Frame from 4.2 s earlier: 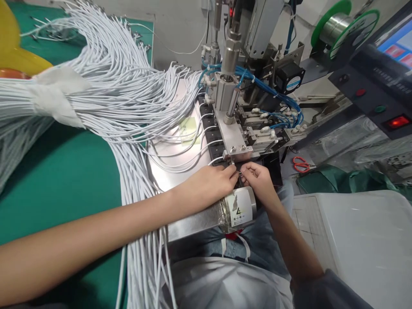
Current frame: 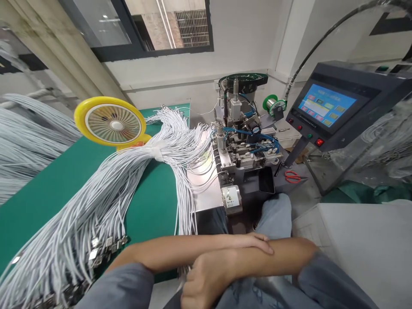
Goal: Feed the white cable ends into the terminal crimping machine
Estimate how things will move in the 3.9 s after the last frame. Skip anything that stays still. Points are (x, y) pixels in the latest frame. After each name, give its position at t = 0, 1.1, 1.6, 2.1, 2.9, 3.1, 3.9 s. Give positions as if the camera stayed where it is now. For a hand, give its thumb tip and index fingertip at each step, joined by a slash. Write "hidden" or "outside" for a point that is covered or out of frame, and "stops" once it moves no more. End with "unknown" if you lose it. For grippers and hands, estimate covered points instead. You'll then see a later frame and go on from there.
bunch of white cable ends: (196, 143) (196, 143) (196, 143) (196, 143) (194, 137) (191, 132) (193, 132)

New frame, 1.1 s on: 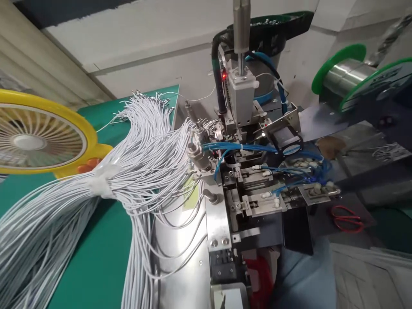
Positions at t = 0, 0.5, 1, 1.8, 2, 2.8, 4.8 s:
bunch of white cable ends: (177, 150) (177, 150) (177, 150) (178, 146) (172, 139) (177, 138) (189, 127)

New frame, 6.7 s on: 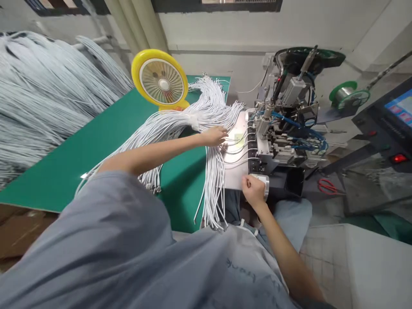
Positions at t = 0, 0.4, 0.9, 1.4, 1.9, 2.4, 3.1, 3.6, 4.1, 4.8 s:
white cable: hidden (221, 186) (247, 202) (273, 165) (269, 164) (269, 166) (269, 164) (269, 163) (269, 162) (263, 165)
left hand: (224, 141)/(228, 139) (210, 185)/(211, 181) (268, 181)/(271, 177) (273, 166)/(271, 171) (269, 163)/(268, 170) (269, 166)/(270, 171) (269, 165)/(270, 168) (268, 164)/(268, 168) (268, 162)/(268, 167) (257, 166)/(255, 170)
right hand: (244, 178)/(240, 182) (226, 173)/(226, 162) (248, 187)/(244, 187) (279, 165)/(274, 165) (272, 164)/(269, 165) (272, 164)/(268, 165) (274, 163)/(268, 164) (273, 162)/(267, 164) (273, 159)/(268, 164) (265, 164)/(263, 167)

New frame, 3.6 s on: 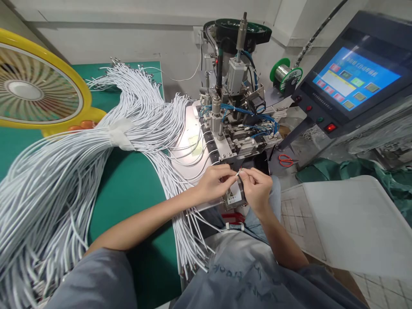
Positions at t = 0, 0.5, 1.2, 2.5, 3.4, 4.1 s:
white cable: (238, 173) (236, 173) (231, 169) (230, 169) (228, 170) (225, 172)
left hand: (237, 177)/(238, 179) (236, 173)/(237, 178) (225, 174)/(225, 178) (221, 175)/(229, 174) (222, 175)/(230, 174) (215, 175)/(217, 180)
right hand: (241, 171)/(236, 174) (240, 168)/(236, 175) (233, 169)/(232, 172) (234, 167)/(233, 169) (233, 168)/(234, 170) (243, 164)/(245, 171)

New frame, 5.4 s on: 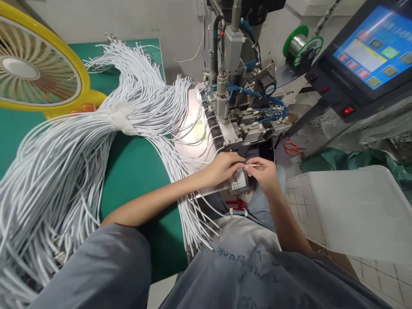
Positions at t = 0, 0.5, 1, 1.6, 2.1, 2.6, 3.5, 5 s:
white cable: (247, 166) (247, 156) (247, 155) (244, 154) (241, 156) (239, 154) (235, 154) (232, 154)
left hand: (244, 164)/(247, 166) (242, 160)/(247, 164) (236, 160)/(243, 163) (237, 157)/(237, 159) (238, 157)/(239, 160) (235, 158)/(236, 160) (226, 161)/(234, 159) (227, 160)/(232, 161)
right hand: (244, 166)/(246, 164) (249, 157)/(245, 163) (247, 158)/(245, 163) (247, 155)/(241, 159) (245, 153)/(244, 162) (243, 152)/(241, 155) (237, 155)/(237, 158) (235, 153)/(238, 158)

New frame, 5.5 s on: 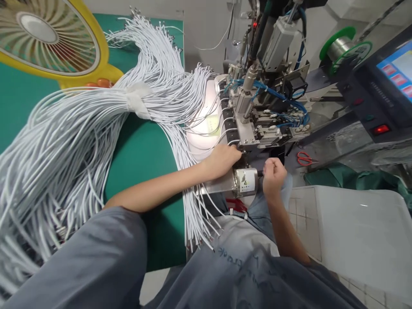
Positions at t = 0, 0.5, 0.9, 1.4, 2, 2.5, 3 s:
white cable: hidden (254, 188) (268, 183) (265, 181) (262, 177) (259, 172) (255, 168)
left hand: (230, 154)/(229, 159) (268, 188)/(270, 181) (267, 189)/(265, 191) (271, 186)/(263, 192) (261, 179)/(262, 184) (253, 173)/(254, 174) (252, 170)/(251, 173)

